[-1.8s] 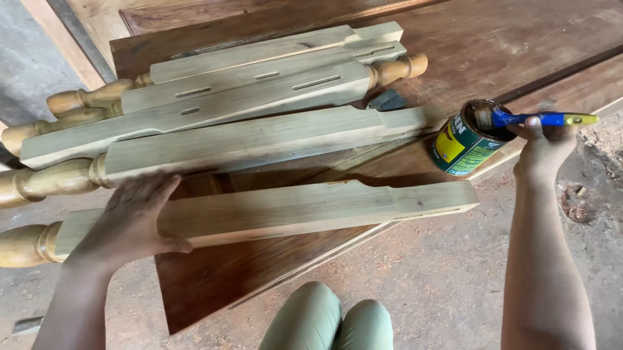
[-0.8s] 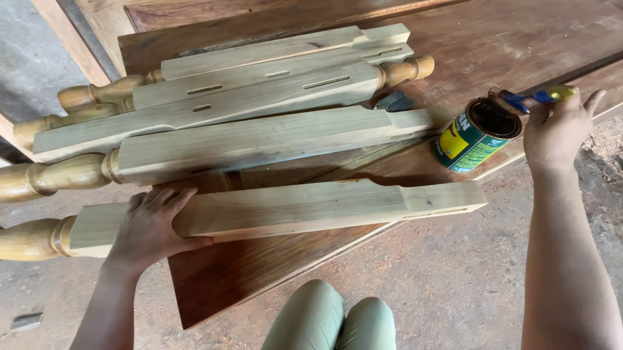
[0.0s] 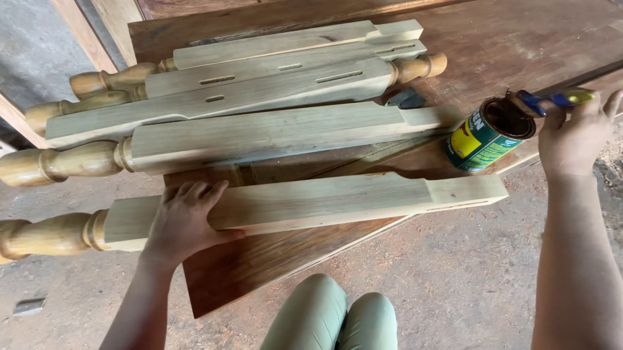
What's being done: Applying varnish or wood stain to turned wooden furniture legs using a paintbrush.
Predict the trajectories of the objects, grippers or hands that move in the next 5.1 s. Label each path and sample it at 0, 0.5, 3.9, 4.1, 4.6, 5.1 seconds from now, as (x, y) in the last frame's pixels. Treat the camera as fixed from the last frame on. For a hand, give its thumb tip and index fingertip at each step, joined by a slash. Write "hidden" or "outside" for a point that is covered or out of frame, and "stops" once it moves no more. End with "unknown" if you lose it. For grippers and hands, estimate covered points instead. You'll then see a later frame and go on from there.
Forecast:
turned wooden furniture leg: (252, 208) (280, 209) (287, 201) (294, 201) (294, 201) (289, 205)
blue-handled paintbrush with yellow tip: (543, 102) (561, 111) hidden hidden (488, 155) (298, 182)
left hand: (245, 240)/(222, 181) (270, 243)/(249, 180) (71, 218)/(82, 211) (74, 220)/(88, 211) stops
right hand: (558, 113)/(563, 113) (583, 114)/(592, 104) unknown

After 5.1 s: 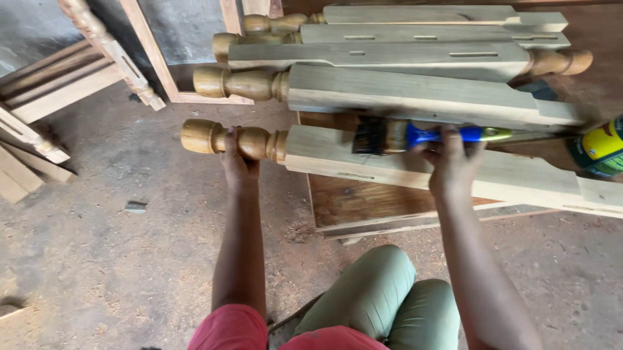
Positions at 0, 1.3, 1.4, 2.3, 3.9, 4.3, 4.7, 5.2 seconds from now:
blue-handled paintbrush with yellow tip: (426, 136) (507, 116) (470, 123) (361, 124) (585, 168) outside (393, 105) (346, 88)
left hand: (230, 131)/(234, 126) (301, 168)/(260, 129) (276, 163)/(229, 122) (271, 155)/(254, 120) (271, 157)/(249, 117) stops
right hand: (449, 126)/(456, 123) (545, 127)/(532, 111) (504, 125)/(492, 132) (376, 114)/(394, 106) (615, 158)/(618, 154) outside (403, 112)/(415, 99) (350, 72)/(368, 67)

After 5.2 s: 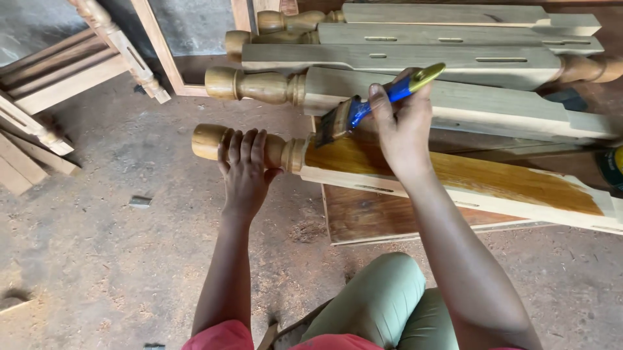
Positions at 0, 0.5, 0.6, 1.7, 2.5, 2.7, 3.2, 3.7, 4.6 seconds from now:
turned wooden furniture leg: (407, 176) (408, 174) (408, 175) (404, 175) (407, 173) (410, 172) (412, 171) (410, 174) (422, 171)
blue-handled paintbrush with yellow tip: (370, 106) (356, 110) (359, 113) (372, 122) (397, 127) (468, 143) (484, 138) (371, 137) outside
right hand: (374, 89)/(395, 85) (364, 93)/(382, 87) (364, 96)/(383, 89) (375, 109)/(390, 106) (408, 117)/(423, 104) (488, 136)/(505, 126) (508, 126)/(523, 130) (380, 123)/(395, 119) outside

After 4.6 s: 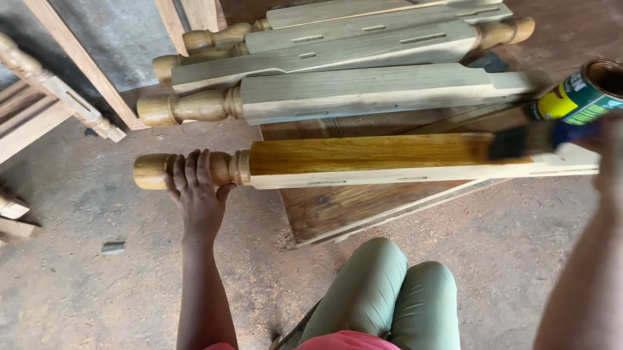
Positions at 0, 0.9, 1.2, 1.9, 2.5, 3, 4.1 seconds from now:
blue-handled paintbrush with yellow tip: (569, 133) (615, 128) (556, 116) (505, 122) (529, 113) (276, 128) (552, 139)
right hand: (585, 98)/(611, 81) outside (583, 104)/(611, 86) (525, 108)/(548, 89) (514, 113)/(538, 101) (275, 127)/(281, 118) (580, 127)/(600, 122)

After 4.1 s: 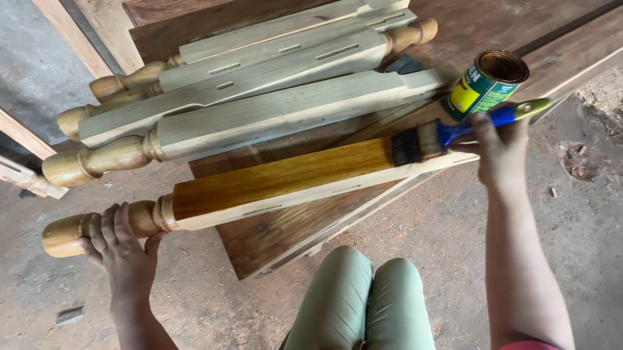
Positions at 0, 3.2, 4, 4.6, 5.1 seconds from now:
turned wooden furniture leg: (297, 179) (281, 185) stops
blue-handled paintbrush with yellow tip: (463, 129) (525, 111) (536, 114) (553, 105) (584, 103)
left hand: (168, 235)/(123, 204) (156, 235)/(116, 212) stops
right hand: (483, 115)/(498, 108) (544, 92)/(557, 84) (569, 96)/(586, 85) (571, 91)/(589, 80) (601, 94)/(618, 84)

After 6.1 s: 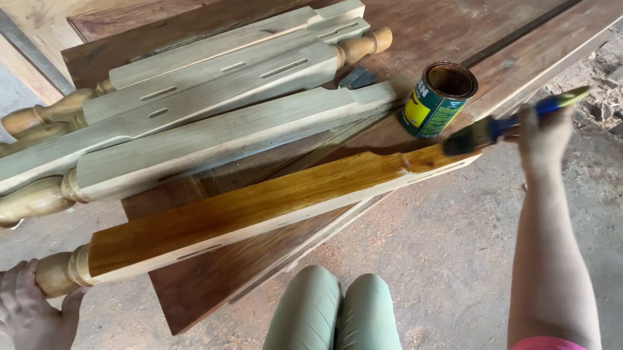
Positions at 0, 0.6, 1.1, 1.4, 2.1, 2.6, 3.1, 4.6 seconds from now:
turned wooden furniture leg: (242, 209) (244, 209) (248, 211) (247, 210) (247, 211) (252, 210) stops
blue-handled paintbrush with yellow tip: (508, 122) (423, 125) (379, 131) (453, 128) (497, 143) (469, 212) (383, 213) (492, 185)
left hand: (85, 287)/(29, 269) (91, 288)/(29, 266) (95, 290)/(34, 266) (93, 290)/(32, 267) (66, 278)/(32, 272) (71, 292)/(48, 289) (62, 304)/(49, 275) (60, 311)/(45, 255)
right hand: (527, 109)/(542, 101) (420, 123)/(438, 103) (394, 116)/(408, 103) (469, 112)/(484, 101) (522, 133)/(536, 123) (498, 222)/(516, 213) (379, 224)/(388, 228) (498, 189)/(499, 193)

